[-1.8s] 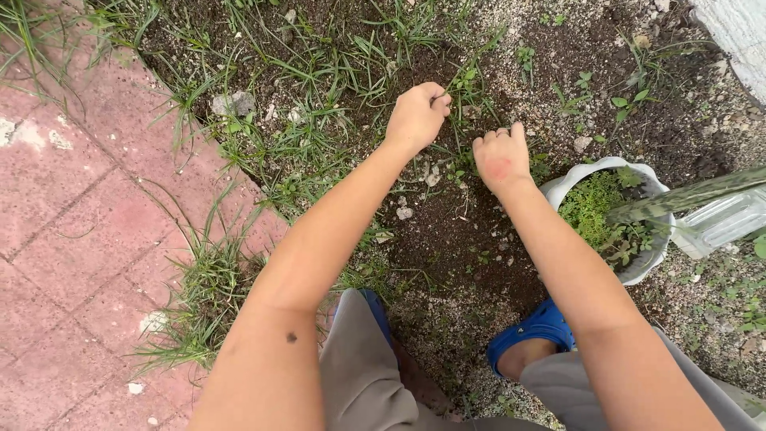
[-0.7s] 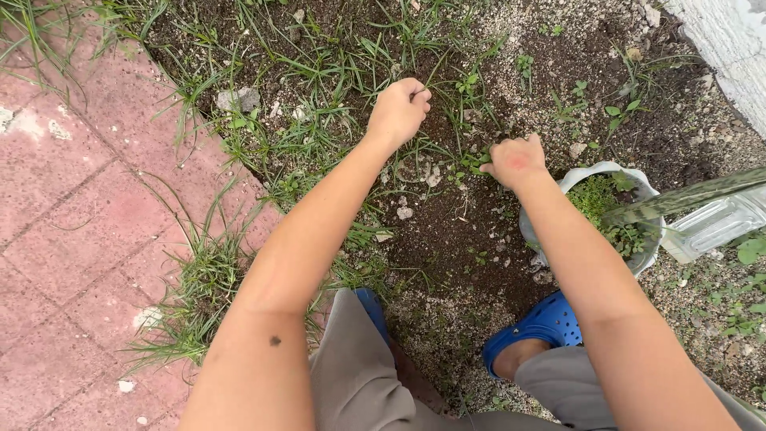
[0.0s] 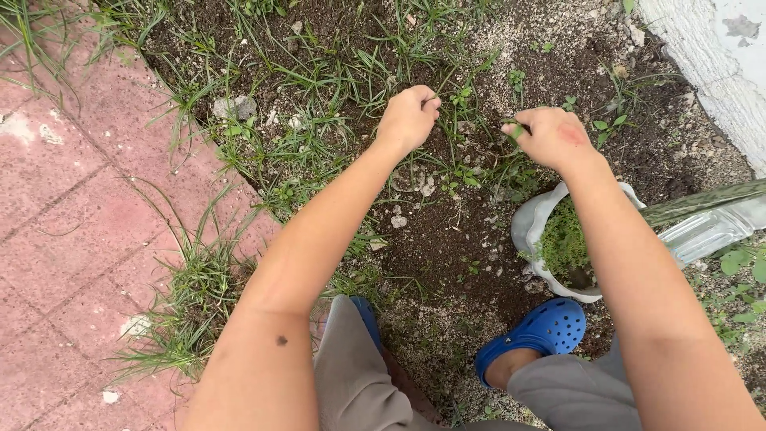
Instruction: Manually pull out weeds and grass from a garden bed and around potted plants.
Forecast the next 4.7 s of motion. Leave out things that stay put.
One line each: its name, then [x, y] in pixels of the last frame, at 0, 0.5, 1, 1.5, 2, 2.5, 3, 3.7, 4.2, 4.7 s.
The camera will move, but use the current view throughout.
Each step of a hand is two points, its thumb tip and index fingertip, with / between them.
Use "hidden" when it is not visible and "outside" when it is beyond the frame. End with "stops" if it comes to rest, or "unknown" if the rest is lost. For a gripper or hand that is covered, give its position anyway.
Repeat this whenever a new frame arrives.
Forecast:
thin grass stems: [432, 98] [406, 92] [405, 92] [410, 89] [394, 82] [182, 307] hidden hidden hidden hidden
small leafy weed sprigs: [516, 131] [461, 103] [462, 123] [459, 128] [456, 111] [195, 295] hidden hidden hidden hidden
left hand: [434, 101]/[433, 112] [410, 93]/[412, 98] [410, 92]/[412, 98] [416, 89]/[418, 96] [395, 90]/[395, 95] [188, 311]/[174, 302] [263, 213]/[239, 182] [442, 78]/[435, 52] [434, 63]/[430, 40] [473, 58]/[483, 41]
right hand: [504, 134]/[513, 136] [441, 119]/[466, 126] [443, 136]/[469, 140] [463, 133]/[466, 139] [448, 126]/[460, 130] [207, 309]/[213, 288] [322, 181]/[321, 171] [490, 92]/[469, 72] [487, 89]/[478, 85] [501, 52]/[503, 50]

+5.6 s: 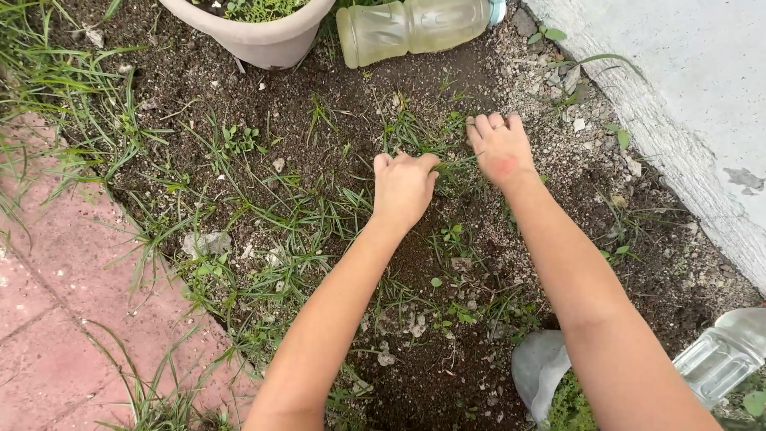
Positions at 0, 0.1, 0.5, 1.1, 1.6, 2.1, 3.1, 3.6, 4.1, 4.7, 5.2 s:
bunch of green grass and weeds: [451, 168] [453, 167] [455, 168] [445, 206] [375, 173] [386, 157] [427, 175] [433, 165] [461, 178] [485, 213] [510, 231]
left hand: [433, 172]/[434, 167] [436, 173]/[437, 168] [442, 174]/[445, 168] [431, 209]/[435, 204] [354, 175]/[356, 174] [376, 167]/[376, 153] [412, 182]/[414, 175] [421, 172]/[422, 164] [446, 180]/[452, 168] [466, 215]/[474, 207] [491, 234]/[499, 224]
right hand: [483, 140]/[474, 125] [482, 140]/[473, 126] [494, 153]/[486, 149] [447, 188]/[453, 195] [439, 158]/[421, 143] [446, 165]/[436, 158] [489, 150]/[483, 139] [490, 143]/[485, 142] [477, 163]/[482, 163] [548, 257]/[549, 251] [543, 255]/[547, 258]

